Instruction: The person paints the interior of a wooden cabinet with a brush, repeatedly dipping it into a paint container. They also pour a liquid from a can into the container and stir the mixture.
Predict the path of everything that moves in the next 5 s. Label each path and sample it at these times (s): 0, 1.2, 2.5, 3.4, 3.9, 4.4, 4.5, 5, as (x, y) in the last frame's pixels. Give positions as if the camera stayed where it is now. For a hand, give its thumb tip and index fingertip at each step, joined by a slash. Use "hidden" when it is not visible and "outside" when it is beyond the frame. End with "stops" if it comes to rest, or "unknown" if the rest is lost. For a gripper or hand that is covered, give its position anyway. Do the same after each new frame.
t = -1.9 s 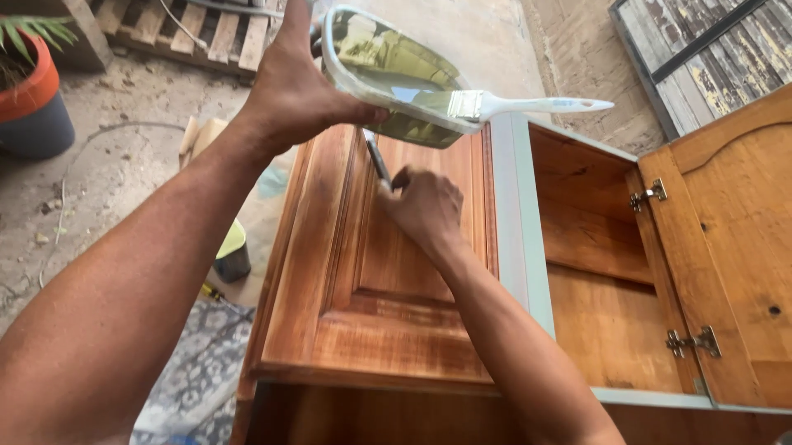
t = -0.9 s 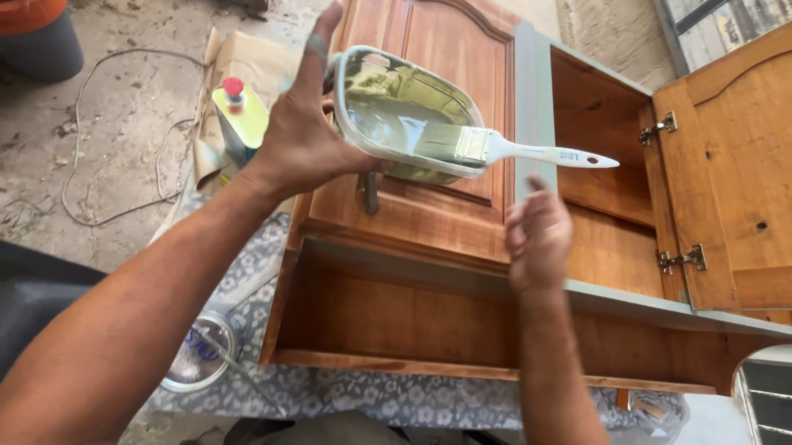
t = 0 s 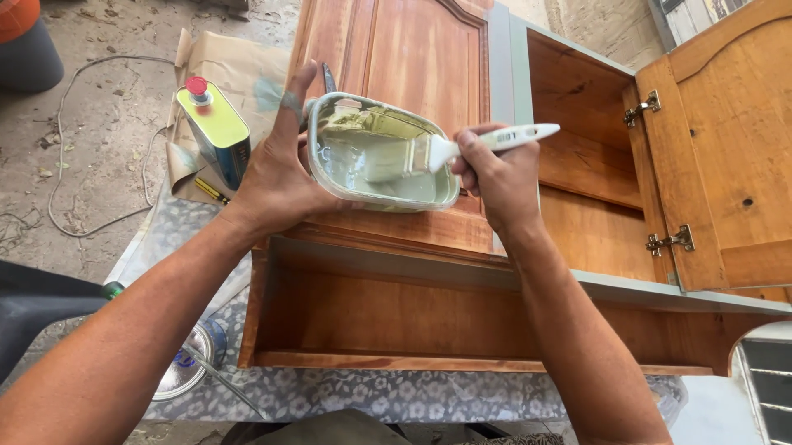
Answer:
white-handled paintbrush: (460, 148) (453, 146) (476, 162) (449, 162) (439, 156) (447, 166) (445, 163) (452, 168)
left hand: (368, 197)/(309, 61) (359, 213)/(306, 68) (348, 216)/(302, 70) (344, 213)/(311, 62) (352, 214)/(316, 62) (344, 213)/(314, 61) stops
right hand: (460, 134)/(453, 140) (447, 134)/(446, 140) (456, 160)/(452, 154) (431, 167)/(433, 163) (428, 159)/(425, 154) (440, 174)/(437, 166) (434, 169)/(430, 161) (446, 176)/(443, 171)

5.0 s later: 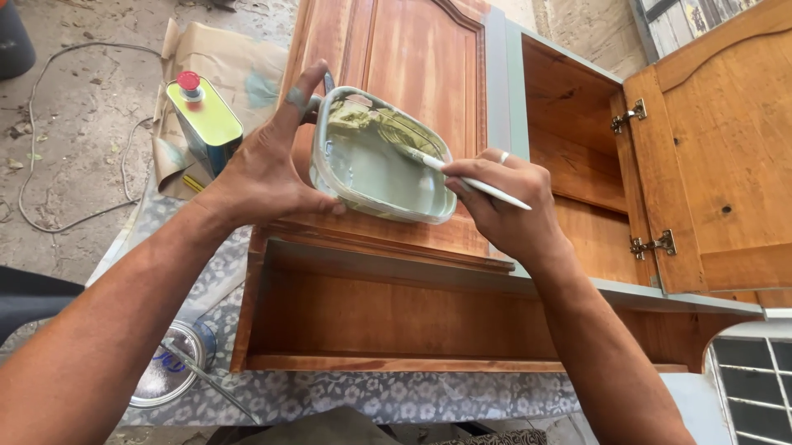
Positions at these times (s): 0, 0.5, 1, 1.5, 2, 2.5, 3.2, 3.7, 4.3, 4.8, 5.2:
white-handled paintbrush: (453, 172) (447, 181) (465, 175) (473, 189) (461, 191) (457, 149) (440, 181) (446, 172) (451, 152) (428, 135) (424, 147)
left hand: (342, 213)/(320, 61) (338, 212)/(314, 61) (336, 214)/(329, 65) (333, 198)/(332, 59) (348, 194)/(342, 55) (347, 194)/(349, 48) (354, 200)/(356, 53) (351, 204)/(350, 53) (351, 208)/(342, 54) (342, 208)/(336, 62) (345, 211)/(336, 62)
right hand: (447, 179)/(444, 174) (435, 188)/(430, 183) (455, 177)/(452, 172) (470, 193)/(464, 186) (455, 193)/(447, 190) (457, 146)/(448, 148) (422, 183)/(418, 172) (438, 177)/(430, 170) (434, 157)/(430, 146) (422, 136)/(416, 133) (413, 149)/(407, 145)

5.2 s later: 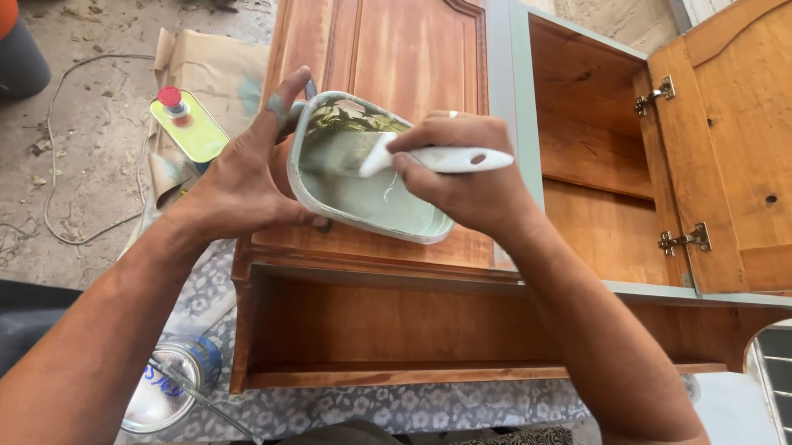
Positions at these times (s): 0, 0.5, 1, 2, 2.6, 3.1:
clear plastic paint tub: (369, 167) (371, 167) (371, 170) (366, 172) (384, 180) (389, 216)
white-handled paintbrush: (408, 156) (451, 166) (430, 160) (487, 153) (491, 188) (657, 320)
left hand: (329, 227)/(307, 67) (327, 228)/(305, 70) (331, 226)/(287, 73) (326, 239)/(278, 89) (340, 253)/(288, 101) unknown
right hand: (396, 158)/(390, 154) (442, 167)/(433, 163) (411, 161)/(405, 152) (499, 129)/(479, 144) (525, 180)/(511, 188) (732, 422)/(700, 366)

